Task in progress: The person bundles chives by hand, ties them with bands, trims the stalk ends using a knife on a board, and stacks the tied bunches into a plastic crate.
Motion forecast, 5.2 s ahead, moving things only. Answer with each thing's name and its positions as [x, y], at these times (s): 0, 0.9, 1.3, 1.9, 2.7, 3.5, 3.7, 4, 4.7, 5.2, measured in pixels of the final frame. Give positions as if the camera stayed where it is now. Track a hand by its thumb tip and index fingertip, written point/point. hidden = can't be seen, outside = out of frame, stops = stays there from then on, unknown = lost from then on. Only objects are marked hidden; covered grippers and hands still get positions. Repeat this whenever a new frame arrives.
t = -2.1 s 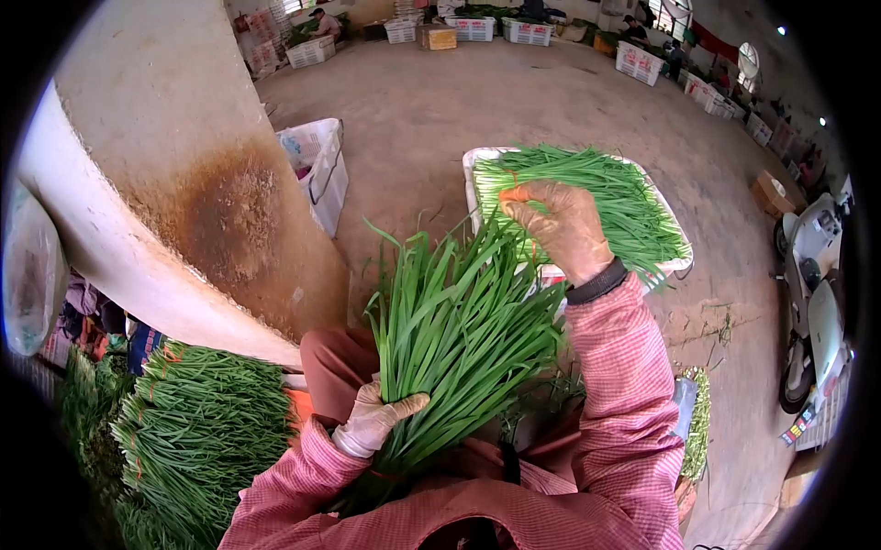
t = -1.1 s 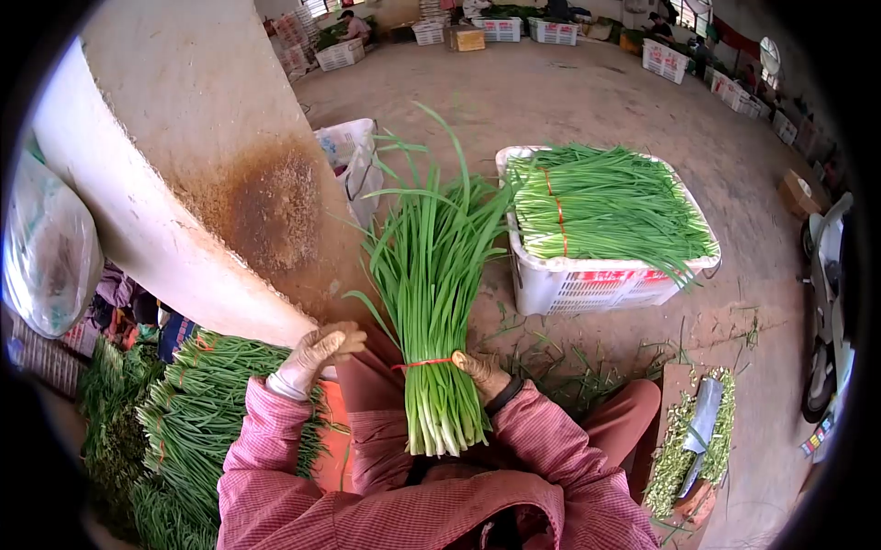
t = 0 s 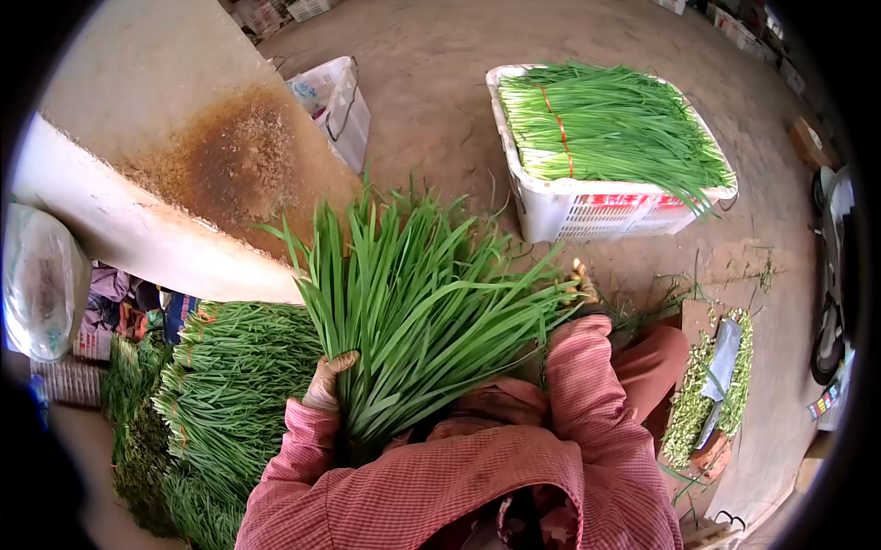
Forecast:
bunch of green chives tied with a red band: [399, 344] [410, 326] [412, 321] [413, 328] [419, 334] [417, 334] [422, 328] [429, 330] [434, 317] [418, 317]
left hand: [357, 358]/[365, 344] [373, 361]/[371, 341] [386, 369]/[379, 344] [386, 370]/[372, 336] [384, 331]/[377, 313] [394, 340]/[386, 320] [392, 339]/[387, 318] [385, 339]/[382, 323] [385, 335]/[380, 317] [376, 327]/[374, 310]
right hand: [581, 262]/[574, 263] [542, 254]/[538, 246] [470, 206]/[468, 203] [556, 218]/[556, 192] [469, 408]/[465, 348] [487, 248]/[478, 264] [453, 318]/[459, 331] [580, 267]/[583, 252] [540, 246]/[539, 236] [574, 213]/[586, 184]

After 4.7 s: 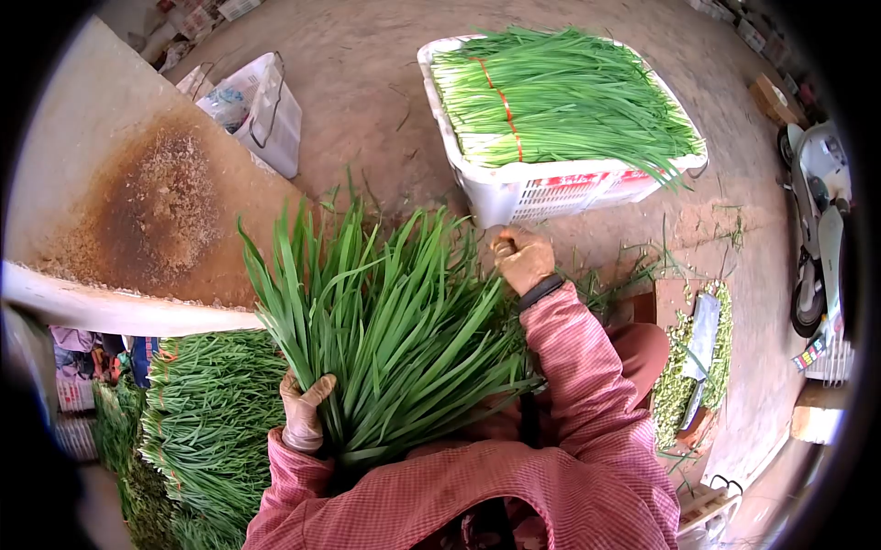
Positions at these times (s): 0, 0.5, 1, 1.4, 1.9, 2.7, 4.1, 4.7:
bunch of green chives tied with a red band: [379, 351] [360, 355] [324, 272] [345, 292] [353, 292] [339, 436] hidden [278, 412]
left hand: [330, 379]/[321, 360] [318, 373]/[313, 353] [268, 219]/[262, 211] [331, 377]/[311, 331] [278, 256]/[295, 178] unknown
right hand: [491, 248]/[488, 236] [526, 210]/[538, 174] [364, 350]/[352, 325] [403, 306]/[375, 304] [457, 309]/[529, 189] [341, 366]/[346, 321] [447, 366]/[456, 313] [286, 391]/[277, 316]

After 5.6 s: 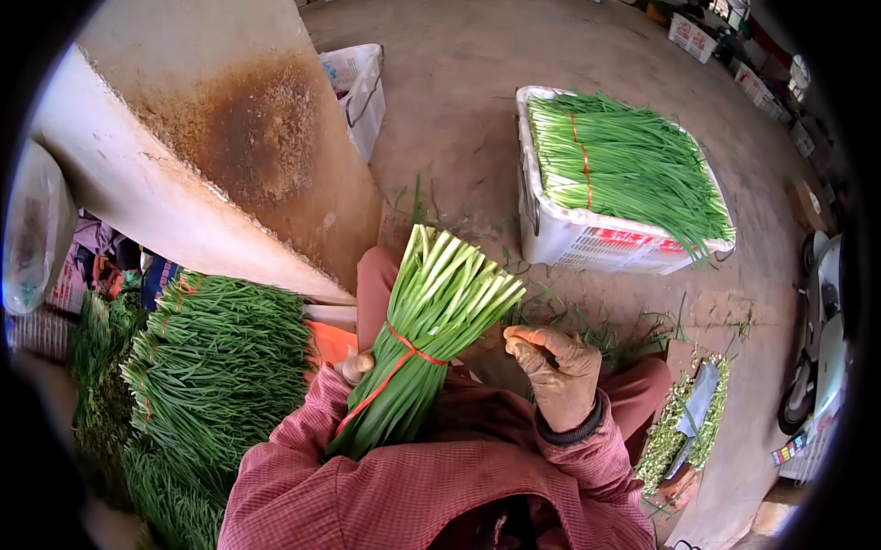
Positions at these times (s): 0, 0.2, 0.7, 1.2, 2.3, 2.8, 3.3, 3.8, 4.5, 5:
bunch of green chives tied with a red band: [402, 374] [406, 372] [382, 350] [362, 344] [346, 331] [358, 331] [357, 328] [362, 329] [379, 318] [391, 300]
left hand: [380, 362]/[426, 341] [381, 365]/[424, 341] [374, 357]/[383, 318] [360, 343]/[360, 303] [412, 316]/[369, 273] [407, 314]/[388, 276] [424, 328]/[381, 278] [420, 326]/[399, 281] [515, 327]/[517, 298] [575, 338]/[581, 317]
right hand: [503, 351]/[504, 333] [482, 333]/[493, 315] [507, 321]/[511, 313] [428, 333]/[419, 326] [408, 381]/[418, 363] [448, 281]/[468, 265] [549, 268]/[576, 244] [523, 248]/[512, 251] [377, 327]/[365, 315] [311, 274]/[321, 262]

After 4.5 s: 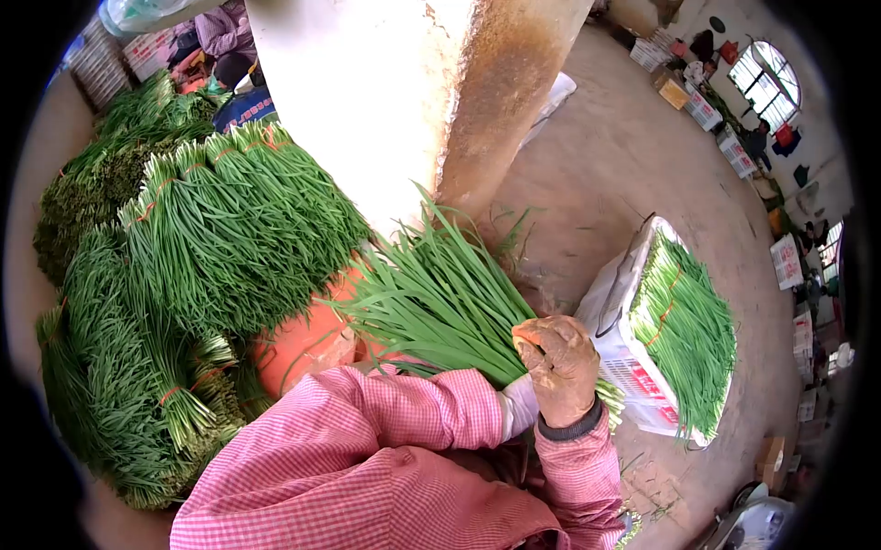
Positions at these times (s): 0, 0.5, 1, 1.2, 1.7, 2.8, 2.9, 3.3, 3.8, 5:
bunch of green chives tied with a red band: [461, 316] [474, 307] [491, 335] [503, 322] [538, 379] [707, 400] [743, 407] [822, 358] [746, 271] [693, 286]
left hand: [563, 401]/[580, 381] [593, 436]/[605, 424] [564, 384]/[584, 345] [562, 362]/[571, 297] [568, 424]/[628, 345] [684, 525]/[781, 412] [711, 497]/[772, 402] [677, 324]/[678, 311] [687, 304]/[682, 274] [701, 267]/[698, 243]
right hand: [520, 346]/[523, 332] [509, 266]/[508, 257] [582, 432]/[609, 380] [593, 444]/[612, 419] [604, 436]/[617, 385] [716, 454]/[742, 412] [745, 453]/[767, 431] unknown

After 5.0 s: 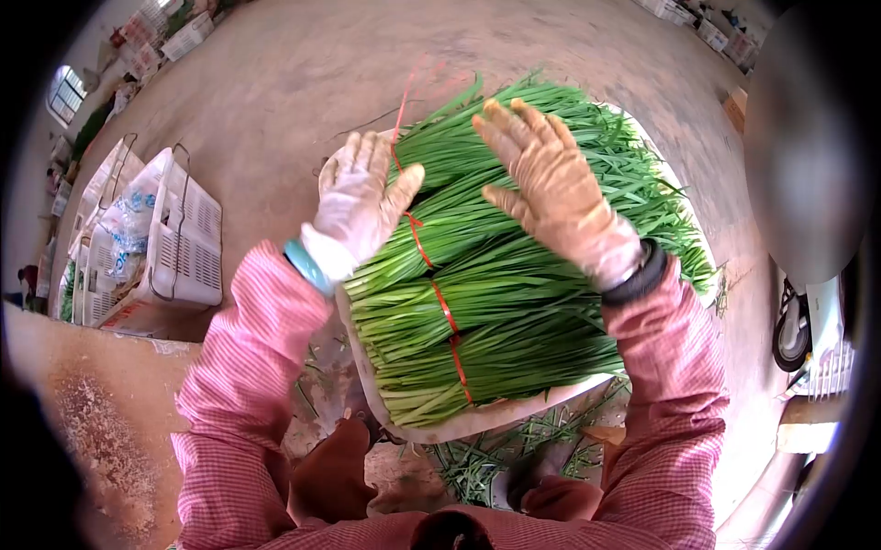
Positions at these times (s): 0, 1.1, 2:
left hand: [419, 179]/[380, 137] [528, 392]/[515, 301] [570, 397]/[581, 356]
right hand: [485, 186]/[477, 118] [564, 386]/[599, 373] [645, 334]/[642, 325]

